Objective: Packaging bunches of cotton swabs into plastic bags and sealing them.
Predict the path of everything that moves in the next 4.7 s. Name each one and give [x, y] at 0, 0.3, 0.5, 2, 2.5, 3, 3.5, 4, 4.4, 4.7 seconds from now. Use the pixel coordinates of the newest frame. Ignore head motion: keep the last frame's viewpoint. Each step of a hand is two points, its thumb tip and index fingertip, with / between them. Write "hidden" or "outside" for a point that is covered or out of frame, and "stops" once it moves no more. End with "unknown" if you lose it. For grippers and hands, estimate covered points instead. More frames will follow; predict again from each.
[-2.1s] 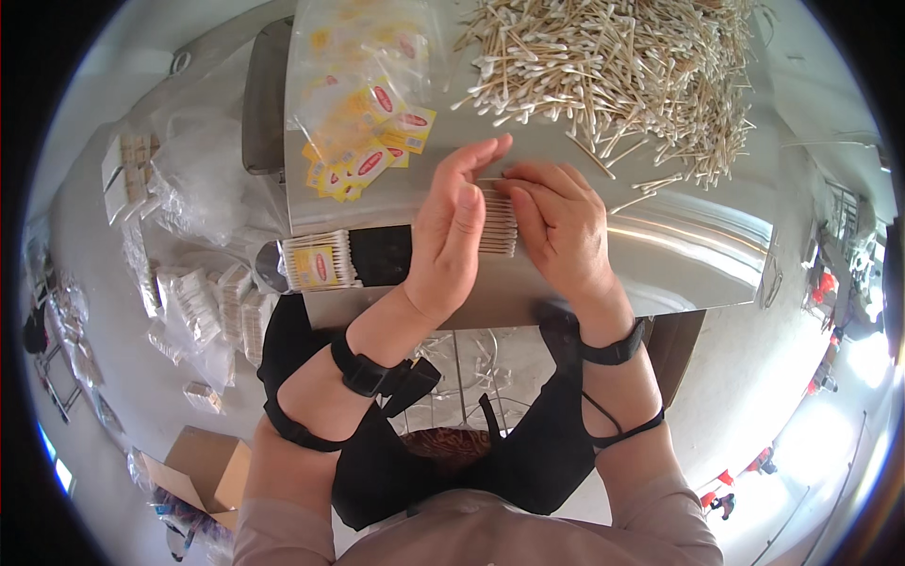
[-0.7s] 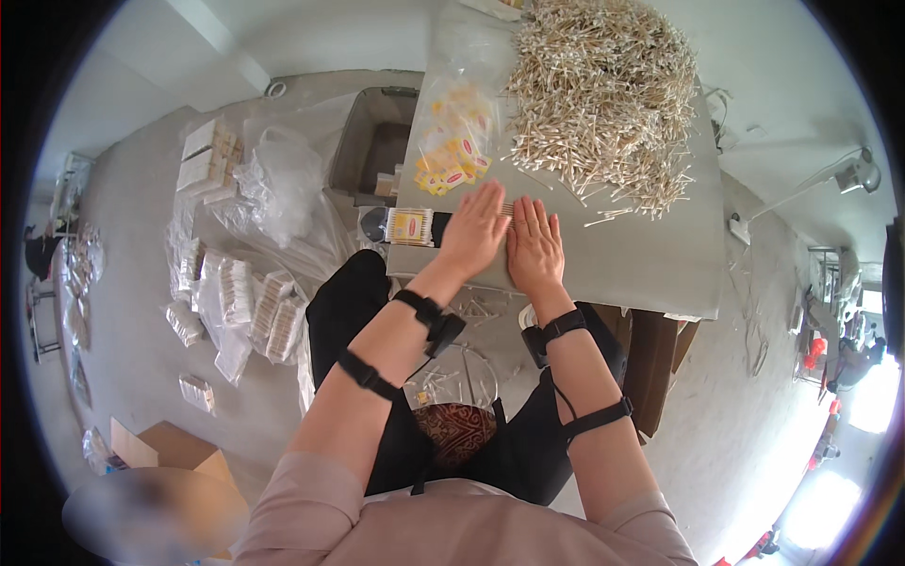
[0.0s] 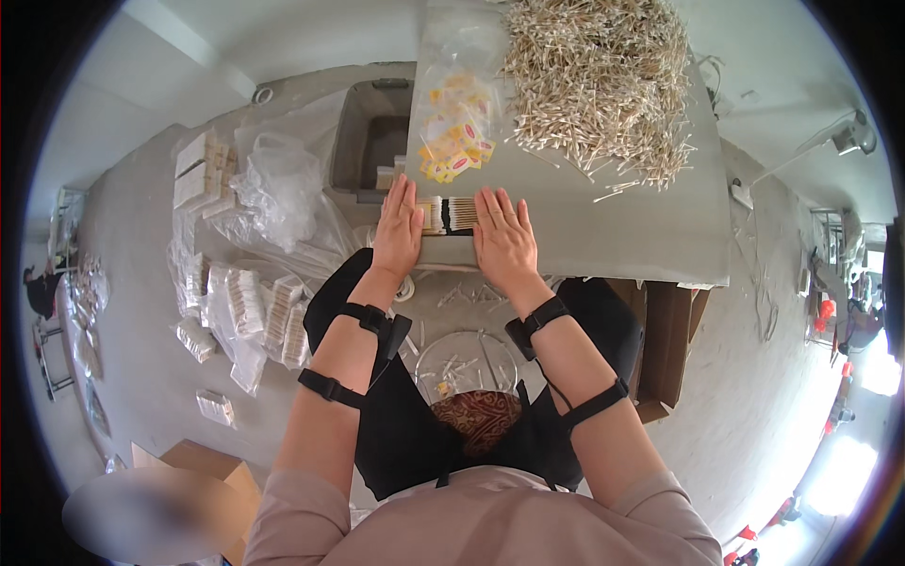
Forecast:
left hand: [419, 210]/[412, 181] [418, 211]/[410, 181] [416, 210]/[411, 180] [372, 198]/[398, 175] [368, 199]/[396, 174] [407, 224]/[401, 174] [406, 220]/[411, 187] stops
right hand: [478, 227]/[480, 193] [474, 227]/[476, 193] [460, 227]/[462, 194] [426, 245]/[456, 196] [428, 255]/[455, 204] [426, 248]/[453, 198] [425, 249]/[450, 197] [413, 247]/[433, 194] stops

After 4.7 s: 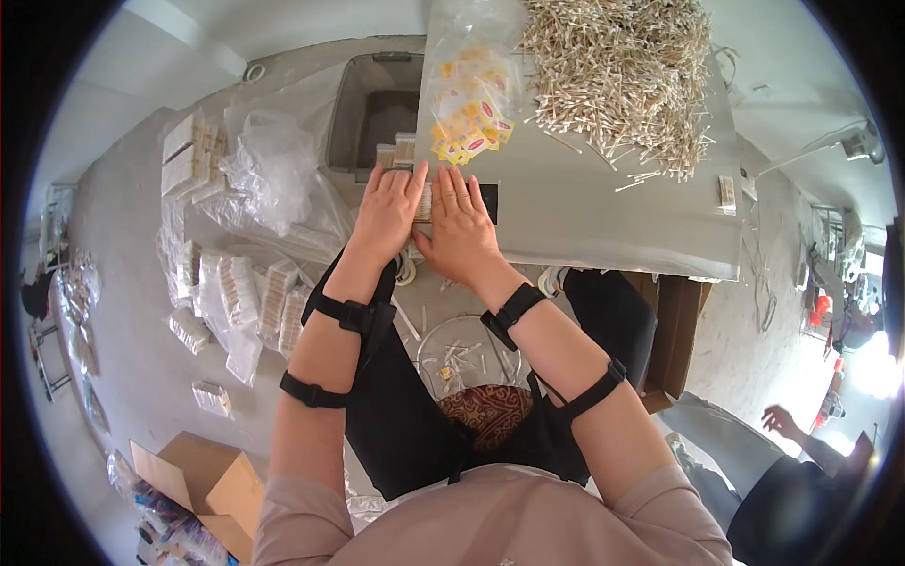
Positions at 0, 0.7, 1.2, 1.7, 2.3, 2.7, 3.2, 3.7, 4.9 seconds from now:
clear plastic swab bag with yellow label: [424, 202] [426, 199] [431, 203] [437, 191] [379, 210] [503, 184] [533, 154] [536, 163] [548, 174]
left hand: [407, 204]/[423, 163] [412, 195]/[417, 159] [411, 198]/[416, 158] [423, 189]/[421, 157] [364, 212]/[362, 176] [487, 198]/[500, 142] [524, 169]/[536, 115] [550, 187]/[553, 144] [567, 192]/[576, 182]
right hand: [415, 231]/[436, 176] [414, 229]/[438, 176] [422, 233]/[445, 178] [426, 227]/[447, 169] [375, 241]/[388, 181] [506, 215]/[526, 158] [535, 179]/[557, 115] [566, 170]/[570, 117] [554, 171]/[557, 156]

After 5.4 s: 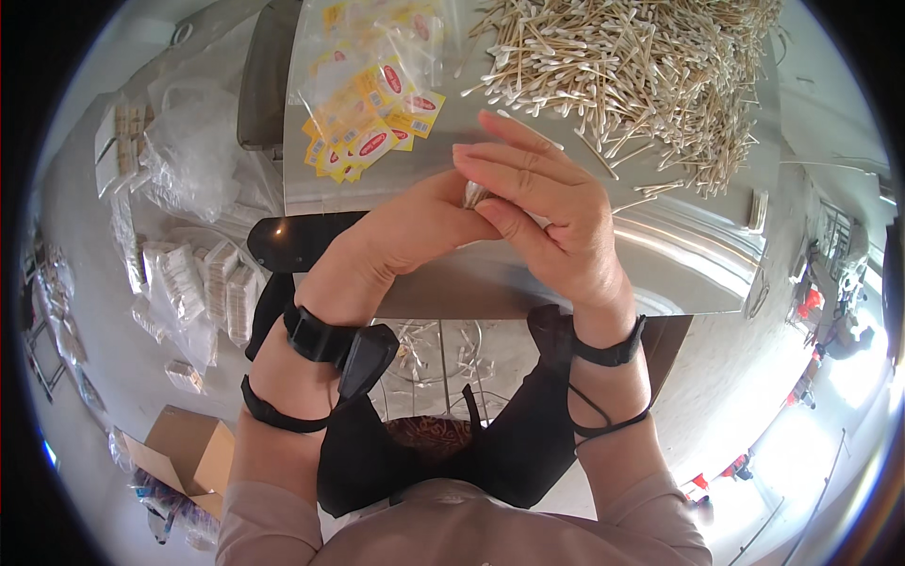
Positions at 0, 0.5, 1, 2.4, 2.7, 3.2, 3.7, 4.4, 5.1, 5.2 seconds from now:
clear plastic swab bag with yellow label: [477, 192] [487, 196] [492, 193] [494, 200] [506, 152] [503, 159] [500, 161] [510, 155] [496, 157] [495, 156]
left hand: [512, 222]/[523, 189] [518, 227]/[535, 207] [521, 233]/[541, 203] [505, 257]/[516, 232] [515, 188]/[521, 130] [501, 185]/[508, 142] [498, 177]/[513, 137] [504, 175]/[517, 135] [497, 178]/[509, 141] [496, 177]/[508, 142]
right hand: [479, 205]/[462, 162] [496, 189]/[502, 183] [505, 177]/[511, 180] [521, 194]/[531, 186] [533, 166]/[544, 159] [514, 175]/[533, 151] [519, 183]/[524, 169] [526, 164]/[541, 145] [518, 158]/[531, 153] [518, 159]/[530, 153]

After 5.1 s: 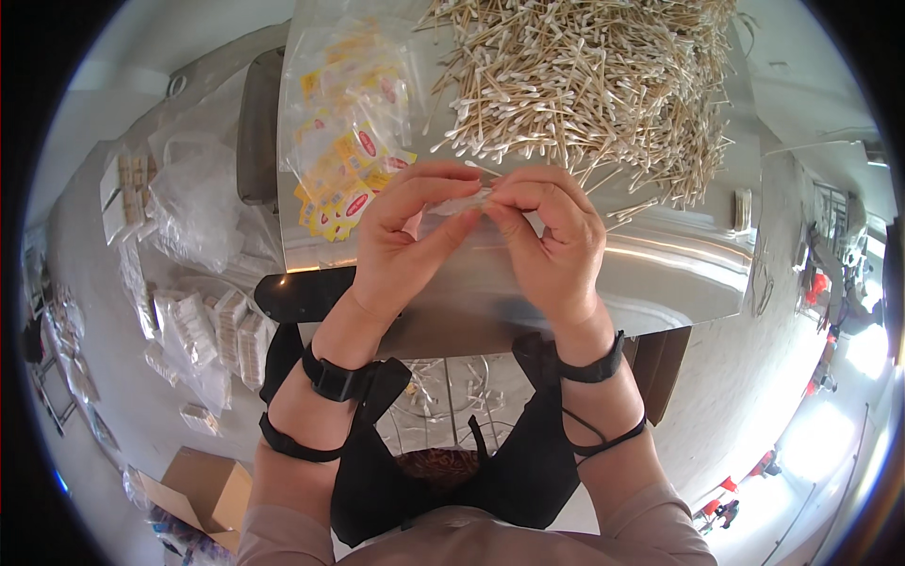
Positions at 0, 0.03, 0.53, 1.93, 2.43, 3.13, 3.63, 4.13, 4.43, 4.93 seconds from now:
left hand: [471, 224]/[477, 190] [470, 224]/[476, 190] [439, 213]/[444, 191] [457, 213]/[455, 203] [468, 217]/[462, 205] [452, 217]/[428, 203] [470, 220]/[453, 211] [477, 223]/[469, 200] [472, 219]/[478, 197] [468, 215]/[473, 200]

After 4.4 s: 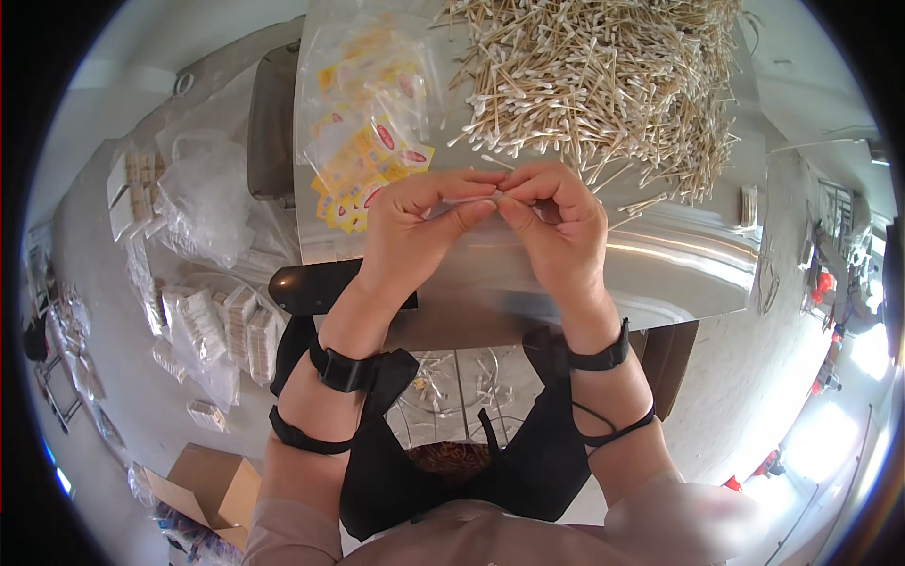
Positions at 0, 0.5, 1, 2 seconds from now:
left hand: [486, 213]/[492, 192] [482, 209]/[487, 194] [483, 209]/[465, 199] [458, 192]/[441, 164]
right hand: [494, 203]/[509, 200] [492, 203]/[503, 196] [489, 201]/[506, 199] [498, 194]/[512, 181]

